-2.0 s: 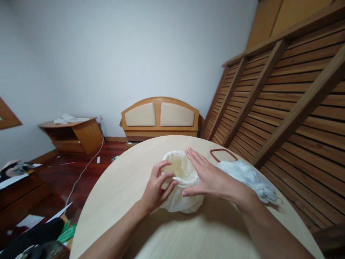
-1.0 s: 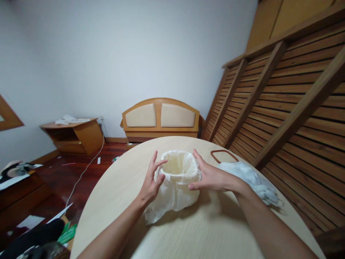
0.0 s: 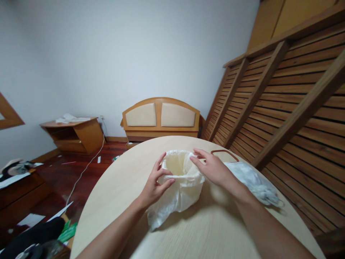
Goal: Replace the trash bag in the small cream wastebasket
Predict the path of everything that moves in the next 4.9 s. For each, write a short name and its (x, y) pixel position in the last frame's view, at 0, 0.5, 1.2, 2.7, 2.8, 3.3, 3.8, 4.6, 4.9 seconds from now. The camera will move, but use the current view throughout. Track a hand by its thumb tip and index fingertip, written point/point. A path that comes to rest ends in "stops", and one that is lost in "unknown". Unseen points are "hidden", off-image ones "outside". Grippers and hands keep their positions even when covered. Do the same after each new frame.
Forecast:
white plastic trash bag: (179, 186) (187, 193) (181, 198) (174, 197) (174, 197) (172, 200) (176, 203) (176, 203) (173, 202)
small cream wastebasket: (181, 178) (186, 184) (183, 184) (181, 181) (181, 181) (181, 182) (180, 182) stops
left hand: (174, 179)/(173, 178) (181, 202)/(183, 185) (165, 170)/(168, 169) (163, 170)/(166, 168) (163, 170)/(166, 168) (165, 173)/(169, 170) (164, 171)/(167, 169) stops
right hand: (191, 156)/(192, 149) (201, 159)/(196, 157) (191, 162)/(184, 159) (159, 220)/(171, 193) (159, 223)/(172, 195) (159, 223)/(175, 196) (176, 182)/(173, 185) (173, 186)/(173, 192) (169, 195)/(171, 196)

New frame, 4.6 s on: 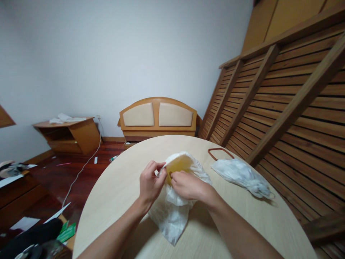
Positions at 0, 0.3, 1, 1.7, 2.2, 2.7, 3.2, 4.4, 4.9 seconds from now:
white plastic trash bag: (177, 199) (173, 197) (176, 193) (185, 193) (186, 193) (183, 189) (183, 190) (186, 191) (185, 188)
left hand: (164, 168)/(166, 167) (163, 167)/(165, 166) (165, 169)/(165, 157) (173, 177)/(175, 177) (176, 179)/(177, 179) (170, 170)/(171, 171) (175, 176)/(176, 176) (177, 182)/(179, 180) (180, 180)/(179, 178)
right hand: (173, 183)/(173, 189) (170, 190)/(172, 191) (177, 184)/(178, 184) (189, 151)/(187, 142) (188, 147)/(187, 145) (176, 166)/(173, 155) (189, 176)/(182, 172) (195, 184)/(188, 177) (192, 183)/(189, 171)

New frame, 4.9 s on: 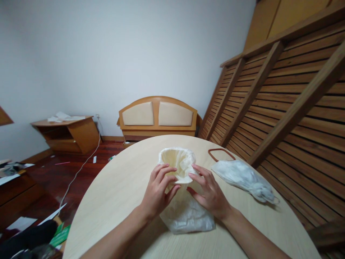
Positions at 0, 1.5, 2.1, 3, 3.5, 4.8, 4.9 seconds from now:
left hand: (178, 184)/(177, 182) (174, 182)/(179, 180) (176, 182)/(181, 180) (176, 182)/(181, 180) (180, 187)/(181, 182) (175, 183)/(184, 181) (175, 183)/(183, 180)
right hand: (190, 186)/(188, 174) (195, 182)/(196, 182) (193, 183)/(195, 185) (192, 194)/(182, 187) (193, 204)/(183, 202) (195, 188)/(191, 178) (194, 191)/(190, 183)

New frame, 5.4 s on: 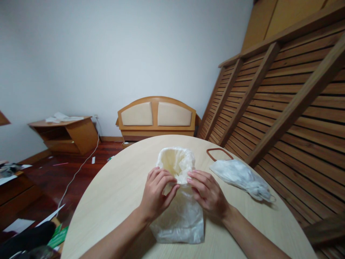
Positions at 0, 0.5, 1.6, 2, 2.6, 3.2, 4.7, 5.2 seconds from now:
white plastic trash bag: (181, 196) (182, 196) (181, 195) (182, 196) (181, 196) (178, 198) (182, 206) (180, 203)
small cream wastebasket: (176, 178) (176, 178) (176, 178) (176, 178) (176, 178) (176, 181) (179, 193) (177, 193)
left hand: (176, 183)/(176, 183) (177, 183)/(181, 182) (175, 183)/(178, 180) (173, 182)/(177, 180) (169, 183)/(178, 179) (161, 173)/(163, 160) (173, 180)/(178, 179) (180, 187)/(185, 185)
right hand: (194, 187)/(186, 181) (196, 180)/(192, 174) (191, 187)/(184, 183) (192, 185)/(187, 179) (192, 183)/(186, 180) (193, 192)/(188, 189) (196, 184)/(189, 179) (192, 189)/(182, 185)

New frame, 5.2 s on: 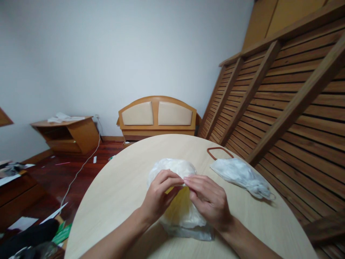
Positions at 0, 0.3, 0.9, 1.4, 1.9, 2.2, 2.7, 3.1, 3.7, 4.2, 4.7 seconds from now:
white plastic trash bag: (181, 200) (181, 198) (180, 198) (183, 197) (182, 197) (183, 197) (185, 197) (184, 195) (188, 196) stops
small cream wastebasket: (177, 191) (178, 190) (177, 190) (179, 188) (179, 188) (180, 188) (182, 186) (182, 185) (184, 184) stops
left hand: (181, 185)/(186, 183) (179, 184)/(183, 184) (178, 183)/(183, 182) (169, 174)/(171, 172) (172, 178)/(177, 176) (176, 182)/(177, 173) (173, 180)/(175, 175) (174, 179)/(176, 167) (173, 187)/(175, 170) (173, 176)/(179, 175) (171, 184)/(177, 178)
right hand: (193, 187)/(183, 183) (194, 184)/(185, 178) (192, 184)/(183, 182) (196, 178)/(189, 173) (189, 183)/(182, 176) (191, 182)/(183, 176) (198, 173)/(192, 169) (193, 177)/(187, 173) (201, 171)/(195, 166) (201, 170)/(196, 166) (205, 166)/(202, 162)

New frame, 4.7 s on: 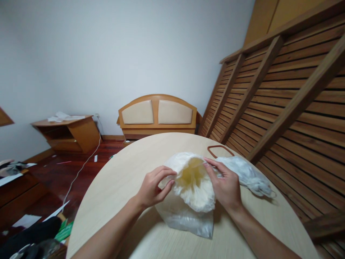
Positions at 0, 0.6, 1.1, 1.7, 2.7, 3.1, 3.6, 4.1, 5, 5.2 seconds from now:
white plastic trash bag: (189, 194) (187, 196) (189, 195) (190, 194) (184, 202) (181, 202) (177, 203) (175, 203) (182, 199) (183, 197)
small cream wastebasket: (186, 181) (186, 182) (187, 180) (187, 180) (181, 191) (179, 188) (175, 188) (175, 188) (181, 183) (181, 183)
left hand: (172, 181)/(178, 175) (172, 174)/(174, 176) (175, 181)/(179, 175) (172, 179)/(178, 178) (177, 182)/(181, 177) (167, 168)/(168, 169) (160, 159)/(159, 161) (162, 159)/(160, 161) unknown
right hand: (205, 164)/(202, 160) (201, 168)/(196, 164) (205, 164)/(201, 159) (206, 162)/(203, 158) (193, 180)/(185, 176) (195, 181)/(196, 162) (195, 200)/(193, 159) (185, 204)/(191, 162) (184, 189)/(195, 157) (186, 190)/(198, 156)

